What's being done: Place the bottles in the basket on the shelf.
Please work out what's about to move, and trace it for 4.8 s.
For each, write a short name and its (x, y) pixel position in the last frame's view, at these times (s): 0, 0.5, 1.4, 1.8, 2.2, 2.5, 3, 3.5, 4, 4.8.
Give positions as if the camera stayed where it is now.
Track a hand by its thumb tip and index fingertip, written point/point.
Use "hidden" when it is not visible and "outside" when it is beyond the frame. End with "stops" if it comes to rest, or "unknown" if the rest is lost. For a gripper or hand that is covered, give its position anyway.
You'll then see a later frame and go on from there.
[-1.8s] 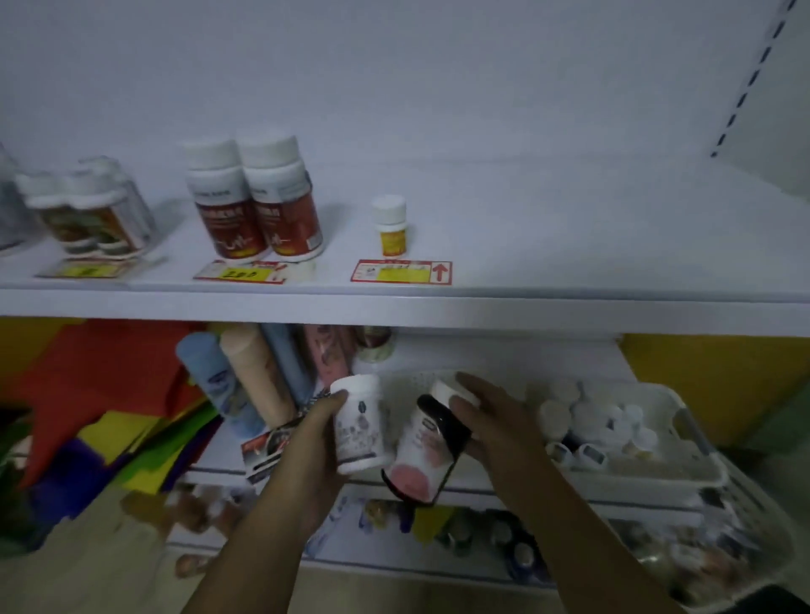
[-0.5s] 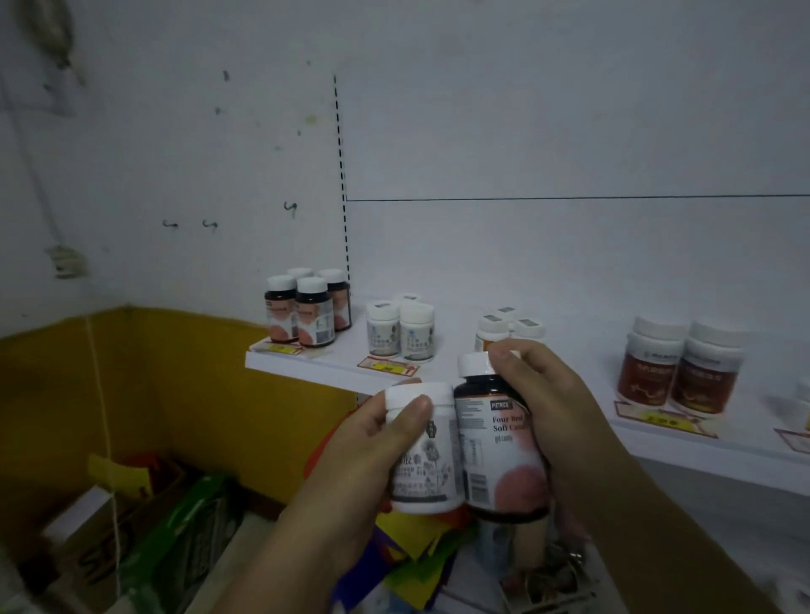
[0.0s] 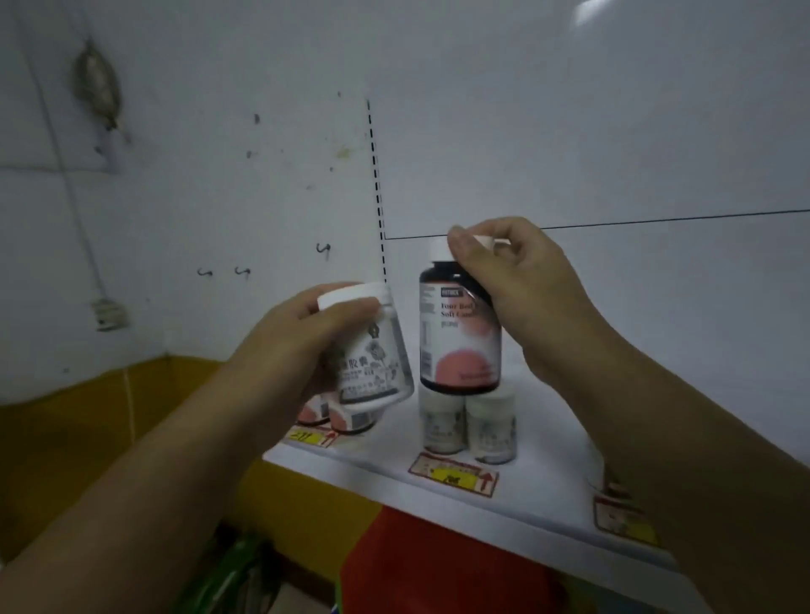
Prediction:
dark bottle with pink label: (458, 317) (376, 267) (371, 332) stops
white bottle with blue logo: (367, 344) (323, 279) (343, 279) (434, 276) (515, 349) (505, 373) (504, 384) stops
left hand: (370, 312)/(385, 296) (321, 255)/(327, 239) (342, 256)/(347, 243) (443, 259)/(444, 235) (444, 309)/(452, 310) (448, 358)/(467, 370) (508, 302)/(507, 281) (752, 348)/(731, 280) outside outside
right hand: (450, 229)/(458, 239) (363, 229)/(379, 220) (376, 303)/(374, 293) (436, 272)/(437, 246) (513, 359)/(513, 326) (518, 397)/(507, 373) (570, 339)/(592, 292) outside unknown

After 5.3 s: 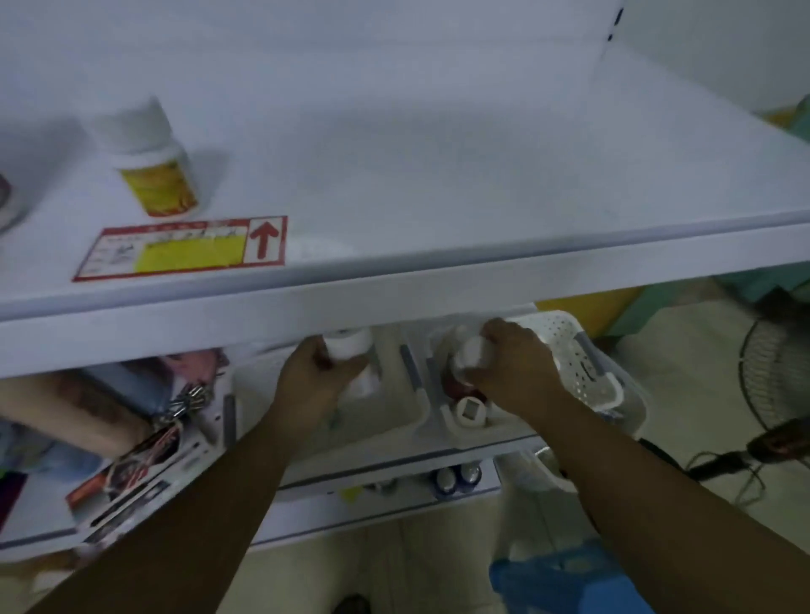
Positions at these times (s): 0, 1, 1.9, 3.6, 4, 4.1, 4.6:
white bottle with blue logo: (353, 361) hidden hidden hidden hidden hidden outside
white bottle with red label: (467, 365) hidden hidden outside stops

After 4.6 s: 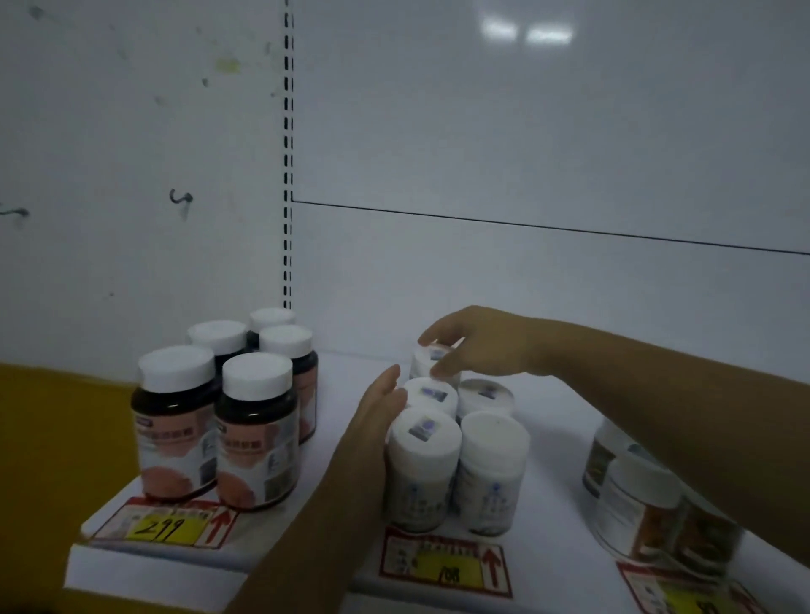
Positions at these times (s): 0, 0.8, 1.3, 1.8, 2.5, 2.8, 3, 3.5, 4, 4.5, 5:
white bottle with blue logo: (434, 362) hidden hidden hidden hidden hidden hidden hidden (638, 446) (638, 446) hidden
white bottle with orange-green label: outside outside outside outside outside outside outside hidden hidden hidden (721, 349)
left hand: (399, 377)/(402, 366) (677, 322)/(594, 269) outside outside outside outside outside unknown
right hand: (427, 369)/(414, 343) (719, 445)/(682, 358) outside outside outside outside outside unknown

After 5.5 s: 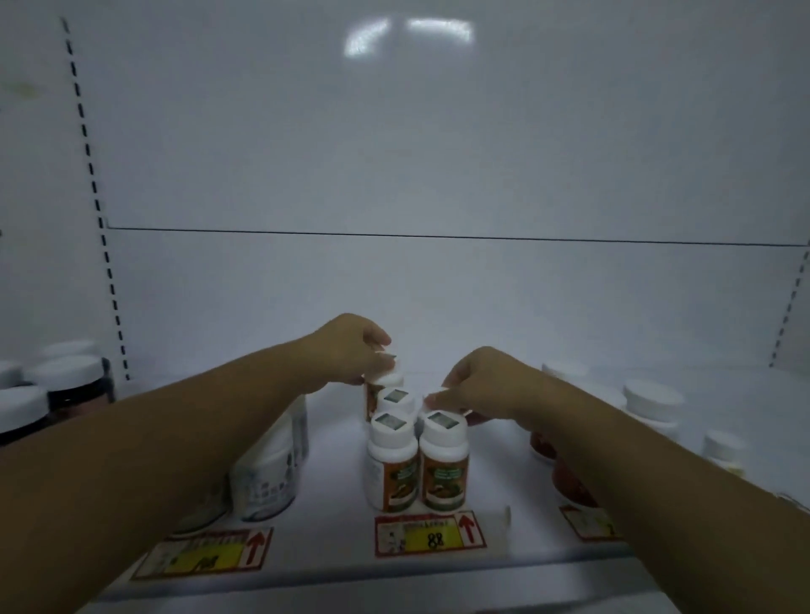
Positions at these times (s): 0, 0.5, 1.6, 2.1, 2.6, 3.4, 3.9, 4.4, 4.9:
white bottle with red label: hidden hidden hidden hidden outside outside outside (612, 417) (464, 291)
white bottle with red label: hidden hidden hidden outside outside outside outside outside (603, 348)
left hand: (395, 358)/(390, 343) (453, 311)/(427, 280) outside unknown
right hand: (421, 401)/(443, 406) (488, 339)/(494, 287) outside outside outside outside outside outside (619, 311)/(604, 305)

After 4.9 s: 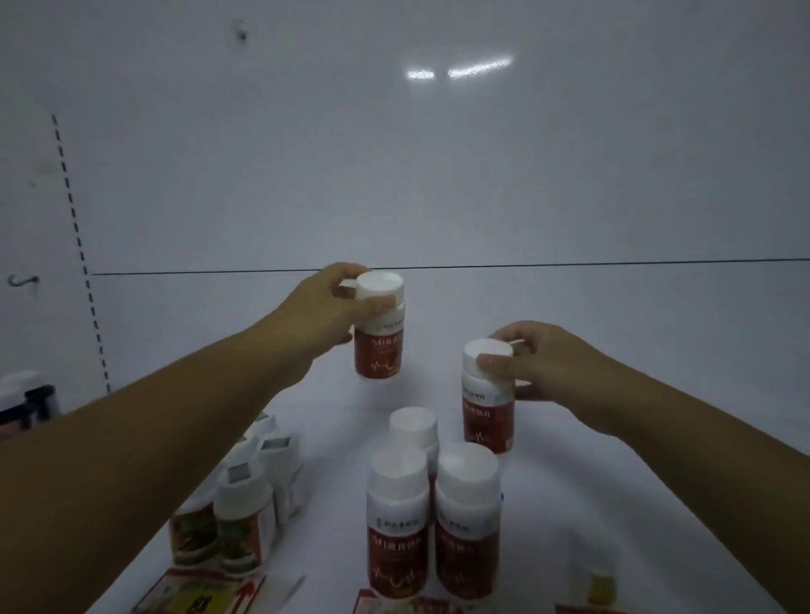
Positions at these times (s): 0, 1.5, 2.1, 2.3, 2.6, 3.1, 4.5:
white bottle with red label: (378, 325) hidden hidden hidden hidden hidden (437, 409)
white bottle with red label: (487, 396) hidden hidden hidden hidden hidden (463, 434)
left hand: (391, 299)/(379, 279) (732, 497)/(670, 382) outside outside outside outside outside
right hand: (475, 357)/(477, 347) (797, 607)/(748, 479) outside outside outside outside outside

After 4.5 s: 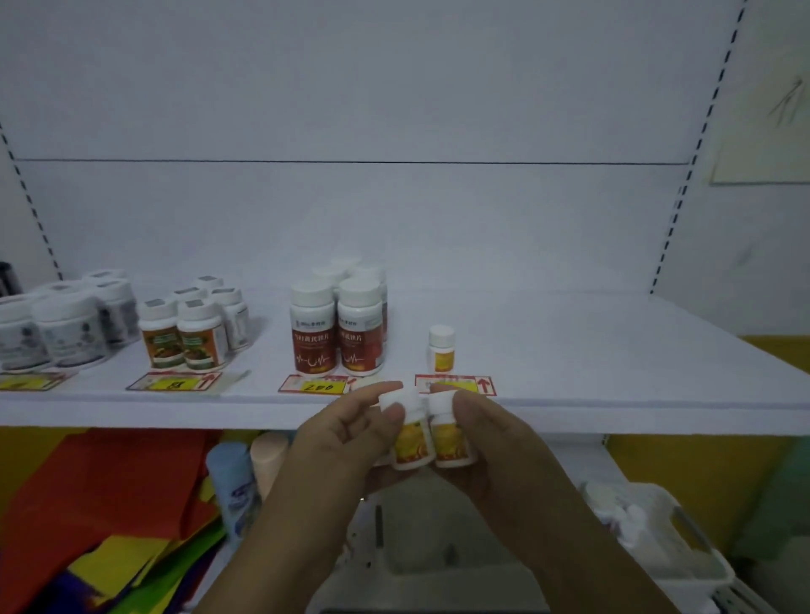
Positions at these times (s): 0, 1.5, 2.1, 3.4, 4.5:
small white bottle with yellow label: (406, 429) (439, 350) stops
small white bottle with yellow label: (449, 429) hidden hidden hidden (445, 322)
small white bottle with yellow label: hidden hidden hidden (622, 517) (576, 497)
left hand: (399, 413)/(410, 388) (483, 298)/(461, 276) (671, 510)/(662, 522) (628, 529)/(618, 520) (575, 479)/(575, 450)
right hand: (459, 402)/(423, 391) (506, 297)/(505, 286) (749, 527)/(770, 546) (635, 522)/(634, 503) (645, 480)/(579, 462)

